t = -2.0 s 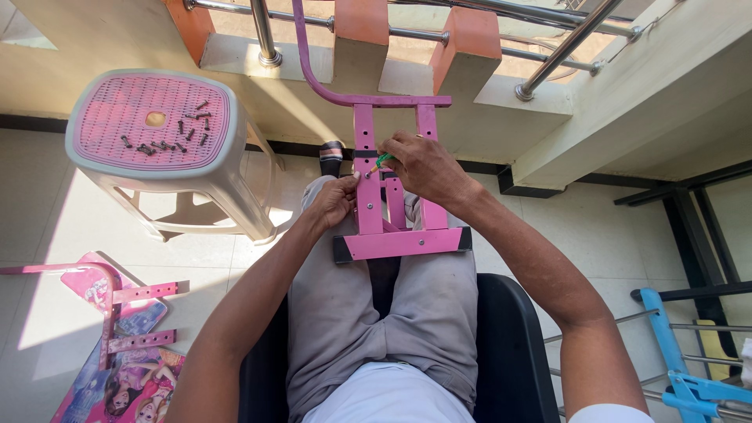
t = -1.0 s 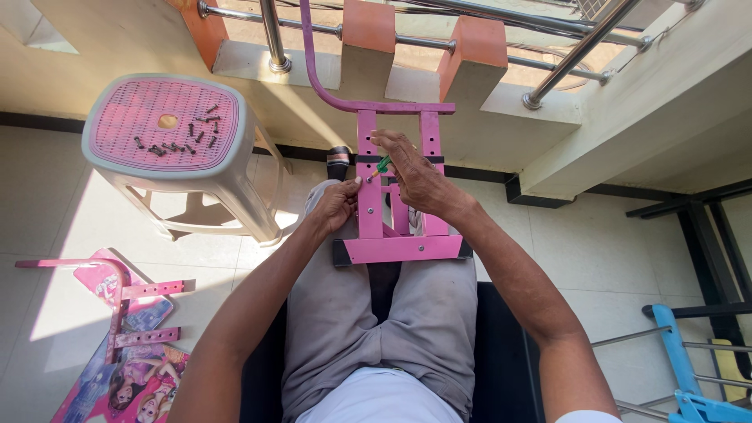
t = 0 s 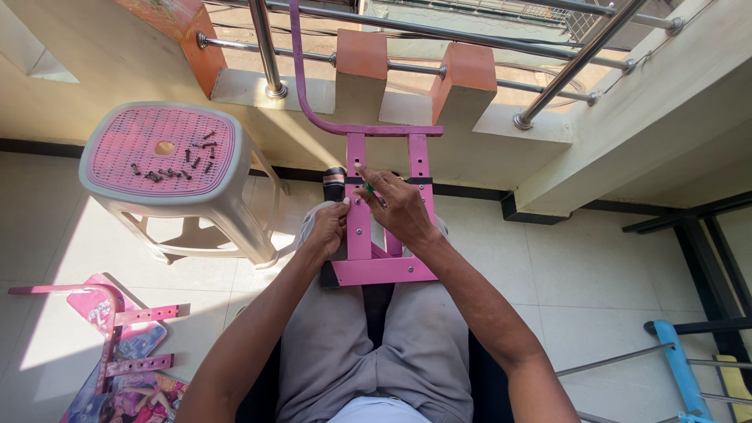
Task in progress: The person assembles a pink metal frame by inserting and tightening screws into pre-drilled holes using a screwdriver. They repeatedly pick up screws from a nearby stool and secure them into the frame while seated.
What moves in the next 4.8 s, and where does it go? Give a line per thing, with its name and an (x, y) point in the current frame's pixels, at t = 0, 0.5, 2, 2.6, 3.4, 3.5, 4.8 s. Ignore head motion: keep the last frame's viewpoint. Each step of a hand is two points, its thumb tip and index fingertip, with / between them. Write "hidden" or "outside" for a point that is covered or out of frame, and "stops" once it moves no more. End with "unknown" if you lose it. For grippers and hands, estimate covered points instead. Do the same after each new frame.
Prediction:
right hand: (356, 199)/(357, 165) (356, 200)/(347, 179) (380, 193)/(363, 180) (381, 194)/(358, 179) (383, 195)/(360, 182) (387, 194)/(361, 182) (389, 188)/(362, 178)

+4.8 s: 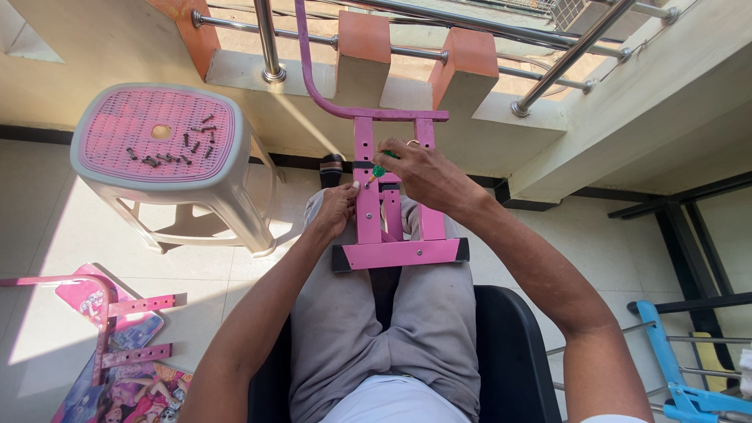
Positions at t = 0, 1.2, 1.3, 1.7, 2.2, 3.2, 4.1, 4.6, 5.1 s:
right hand: (403, 167)/(376, 158) (377, 172)/(386, 155) (382, 173)/(381, 156) (395, 174)/(375, 159) (384, 173)/(383, 156) (383, 176)/(380, 158) (400, 170)/(377, 156) (379, 173)/(395, 159) (397, 173)/(378, 158)

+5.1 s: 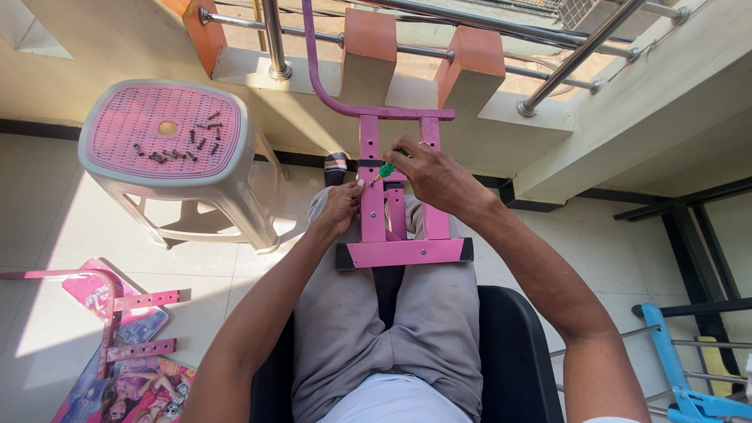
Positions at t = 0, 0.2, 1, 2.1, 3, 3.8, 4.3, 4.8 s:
right hand: (403, 173)/(385, 158) (390, 176)/(389, 157) (403, 170)/(386, 159) (383, 170)/(398, 162) (386, 171)/(398, 158) (395, 170)/(391, 156) (382, 171)/(396, 160) (395, 174)/(390, 161)

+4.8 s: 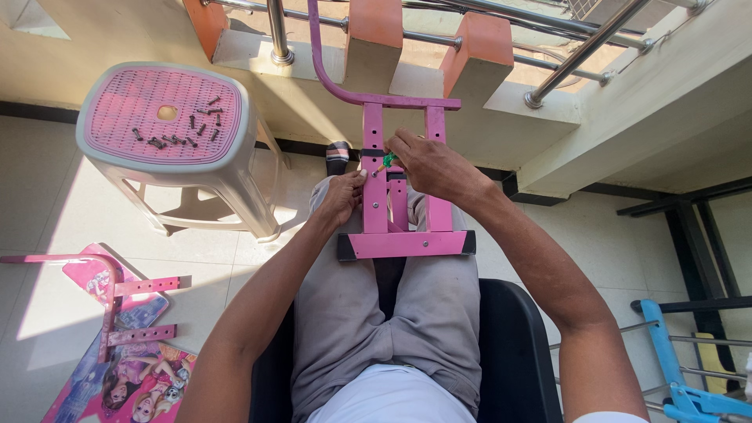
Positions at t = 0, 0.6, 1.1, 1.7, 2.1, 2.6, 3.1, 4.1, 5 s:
green-handled screwdriver: (389, 159) (392, 158) (390, 157) (392, 162) (390, 157) (382, 172) (387, 169) (389, 159) (386, 157)
right hand: (399, 164)/(394, 151) (384, 166)/(402, 154) (390, 158)/(395, 143) (392, 169)/(390, 156) (376, 165)/(385, 147) (383, 177)/(375, 163) (380, 174)/(379, 158) (384, 162)/(377, 147) (386, 162)/(378, 148)

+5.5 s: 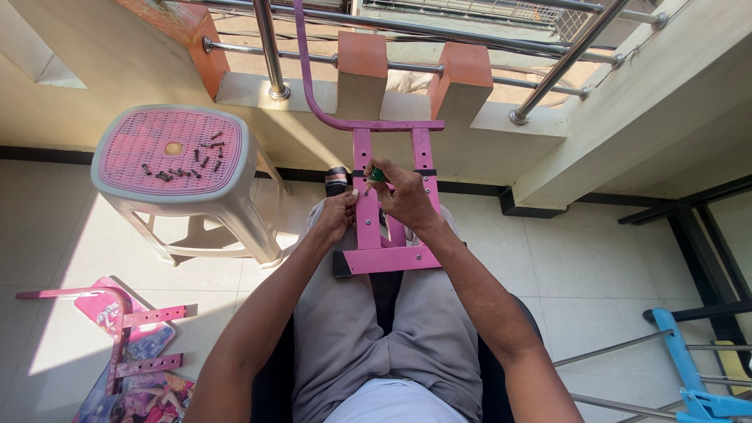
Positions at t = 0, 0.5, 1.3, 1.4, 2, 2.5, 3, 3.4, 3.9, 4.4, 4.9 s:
green-handled screwdriver: (376, 176) (375, 178) (381, 172) (381, 173) (373, 183) (374, 181) (373, 181) (374, 180) (379, 175) (376, 177) (371, 193)
right hand: (368, 182)/(368, 162) (374, 186)/(365, 167) (372, 177)/(374, 157) (371, 179)/(373, 159) (373, 188)/(362, 174) (367, 188)/(365, 166) (362, 188)/(365, 170) (374, 186)/(364, 173) (372, 179)/(370, 163) (365, 182)/(369, 163) (370, 198)/(355, 186)

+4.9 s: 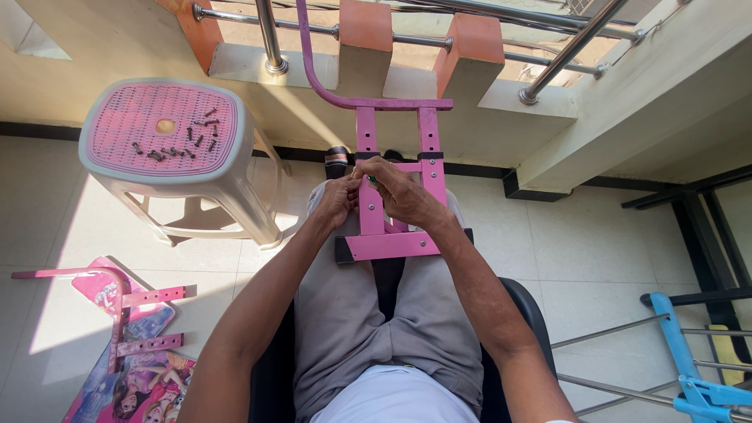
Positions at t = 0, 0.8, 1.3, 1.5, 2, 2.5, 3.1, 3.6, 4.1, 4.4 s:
green-handled screwdriver: (374, 179) (380, 167) (388, 161) (384, 163) (379, 168) (385, 164) (416, 178) (455, 228) (429, 225) (422, 235)
small dark screw: (137, 148) (137, 148) (137, 148) (137, 148) (137, 148) (137, 148) (137, 148) (110, 140) (116, 117) (120, 102)
left hand: (360, 177)/(367, 175) (360, 173)/(368, 175) (360, 173)/(370, 177) (359, 174)/(368, 176) (360, 173)/(368, 176) (359, 173)/(368, 174) (343, 174)/(345, 171) (122, 149)/(122, 153) (113, 143)/(113, 143) (116, 106)/(114, 105)
right hand: (373, 184)/(357, 171) (370, 172)/(370, 156) (376, 162)/(380, 143) (376, 169)/(376, 147) (372, 172)/(371, 154) (375, 168)/(381, 145) (421, 180)/(445, 148) (466, 211)/(453, 210) (412, 220)/(414, 224) (401, 229)/(400, 228)

